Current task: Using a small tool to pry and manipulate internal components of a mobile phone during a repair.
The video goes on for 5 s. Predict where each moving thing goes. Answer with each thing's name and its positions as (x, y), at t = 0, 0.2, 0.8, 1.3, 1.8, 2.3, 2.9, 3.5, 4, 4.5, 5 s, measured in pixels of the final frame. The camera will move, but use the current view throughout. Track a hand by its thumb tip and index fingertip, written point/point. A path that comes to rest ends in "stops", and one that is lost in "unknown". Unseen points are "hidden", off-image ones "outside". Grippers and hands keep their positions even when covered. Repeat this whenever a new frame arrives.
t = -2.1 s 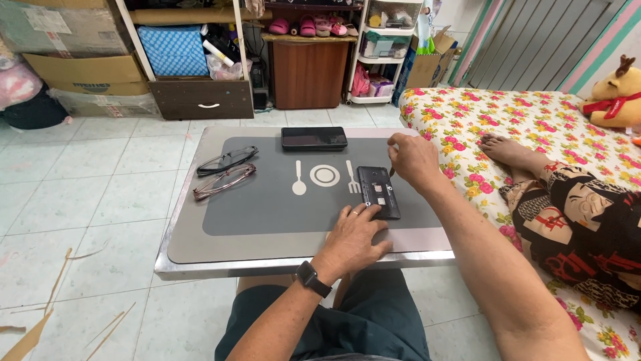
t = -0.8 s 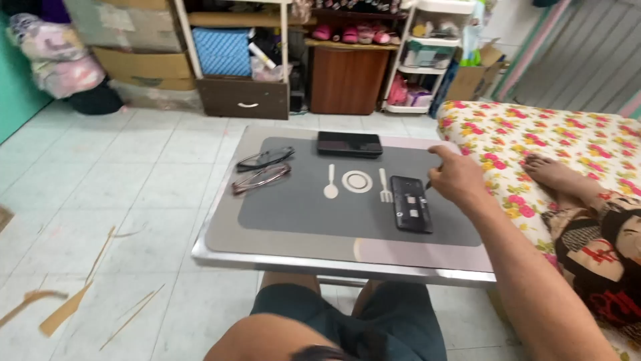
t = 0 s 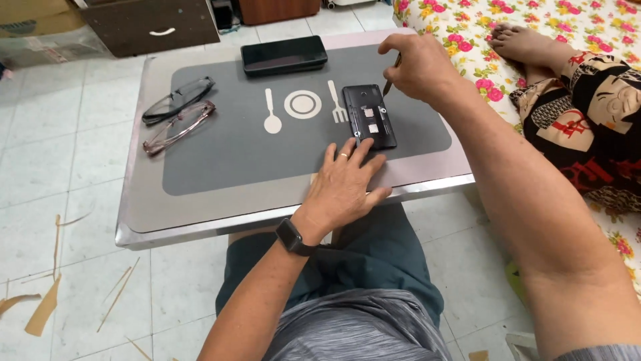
small brass-colored screwdriver: (394, 72) (392, 70) (390, 71) (390, 79) (395, 84) (392, 86) (388, 87) (386, 90) (389, 85) stops
left hand: (386, 188)/(380, 157) (386, 188)/(378, 161) (386, 189)/(379, 163) (386, 190)/(379, 167) (388, 192)/(381, 168) (388, 192)/(380, 168) (390, 193)/(381, 170) (387, 194)/(380, 171) stops
right hand: (392, 70)/(383, 50) (390, 66)/(382, 46) (389, 61)/(379, 47) (396, 68)/(380, 54) (390, 77)/(393, 61) (397, 64)/(399, 72) (390, 78)/(383, 65) (388, 73)/(376, 57) (390, 75)/(380, 57) (384, 80)/(368, 55) (383, 76)/(377, 58)

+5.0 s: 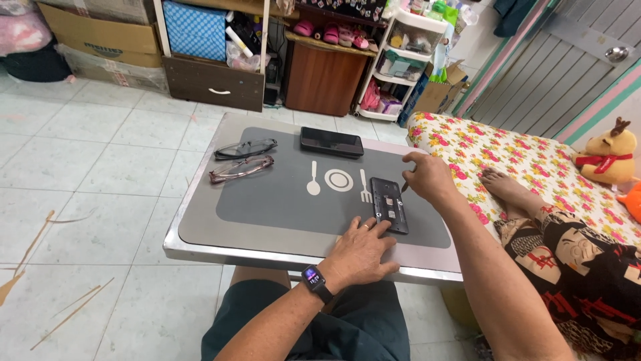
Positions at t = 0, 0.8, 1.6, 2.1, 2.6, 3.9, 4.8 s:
right hand: (408, 174)/(404, 160) (411, 172)/(407, 155) (415, 171)/(415, 170) (414, 171)/(407, 160) (415, 173)/(414, 161) (412, 168)/(414, 157) (421, 169)/(407, 158)

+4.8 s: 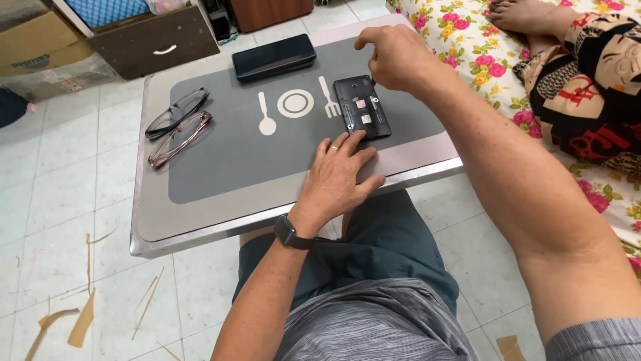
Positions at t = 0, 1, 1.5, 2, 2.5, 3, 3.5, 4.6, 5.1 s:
left hand: (380, 181)/(373, 156) (390, 179)/(380, 155) (390, 179)/(380, 155) (391, 180)/(380, 156) (414, 223)/(425, 200) (427, 278)/(446, 259) (367, 167)/(363, 132) (369, 164)/(364, 145) (369, 165)/(363, 146)
right hand: (382, 54)/(362, 46) (377, 61)/(371, 53) (379, 57)/(373, 53) (378, 58)/(371, 51) (382, 62)/(372, 45) (382, 58)/(374, 36) (376, 62)/(371, 45) (375, 62)/(363, 44) (375, 61)/(369, 46)

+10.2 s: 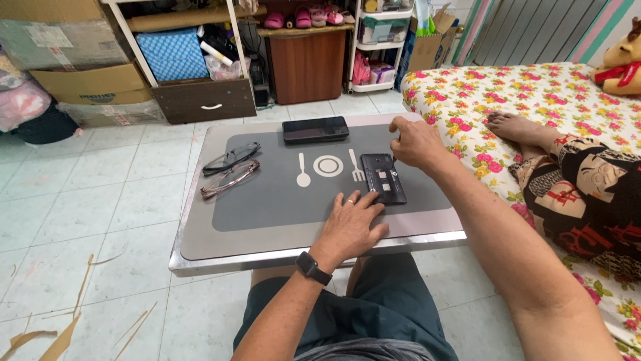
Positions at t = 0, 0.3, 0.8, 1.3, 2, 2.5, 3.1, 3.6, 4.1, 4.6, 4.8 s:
small brass-colored screwdriver: (396, 155) (395, 150) (401, 145) (400, 144) (405, 142) (409, 142) (411, 145) (408, 145) (406, 146) stops
left hand: (386, 225)/(381, 208) (383, 230)/(380, 209) (376, 214)/(384, 195) (377, 209)/(387, 192) (381, 207)/(390, 190) (384, 210)/(392, 194) (383, 207)/(392, 191) (383, 210)/(392, 193) (382, 213)/(392, 195) (382, 207)/(392, 202) (381, 206)/(391, 190)
right hand: (396, 139)/(394, 133) (392, 146)/(388, 129) (397, 143)/(391, 125) (395, 141)/(389, 124) (405, 149)/(394, 120) (405, 146)/(398, 120) (404, 146)/(402, 126) (406, 145)/(399, 127) (408, 153)/(395, 135) (409, 154)/(400, 141) (407, 149)/(398, 140)

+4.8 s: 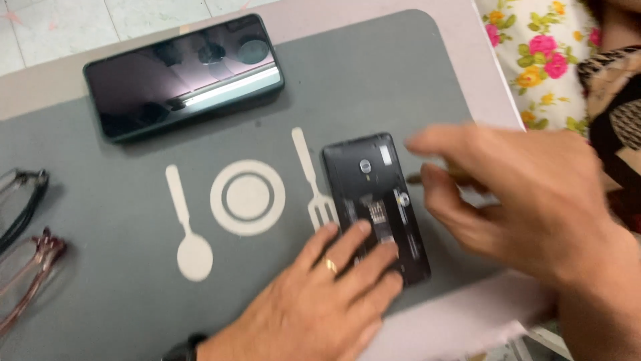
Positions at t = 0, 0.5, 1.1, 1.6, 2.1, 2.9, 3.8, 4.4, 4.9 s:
small brass-colored screwdriver: (441, 178) (423, 168) (418, 156) (428, 151) (413, 145) (405, 140) (407, 138) (410, 148) (403, 150)
left hand: (377, 319)/(397, 274) (364, 312)/(381, 269) (358, 312)/(381, 263) (398, 326)/(381, 266) (406, 352)/(392, 287) outside/(389, 284) outside/(396, 294) outside/(387, 292) (406, 355)/(385, 285)
right hand: (442, 164)/(422, 148) (425, 160)/(400, 118) (421, 142)/(404, 113) (436, 144)/(416, 102) (410, 133)/(409, 91) (400, 121)/(408, 85) (411, 139)/(395, 95) (416, 135)/(405, 104) (414, 136)/(395, 107)

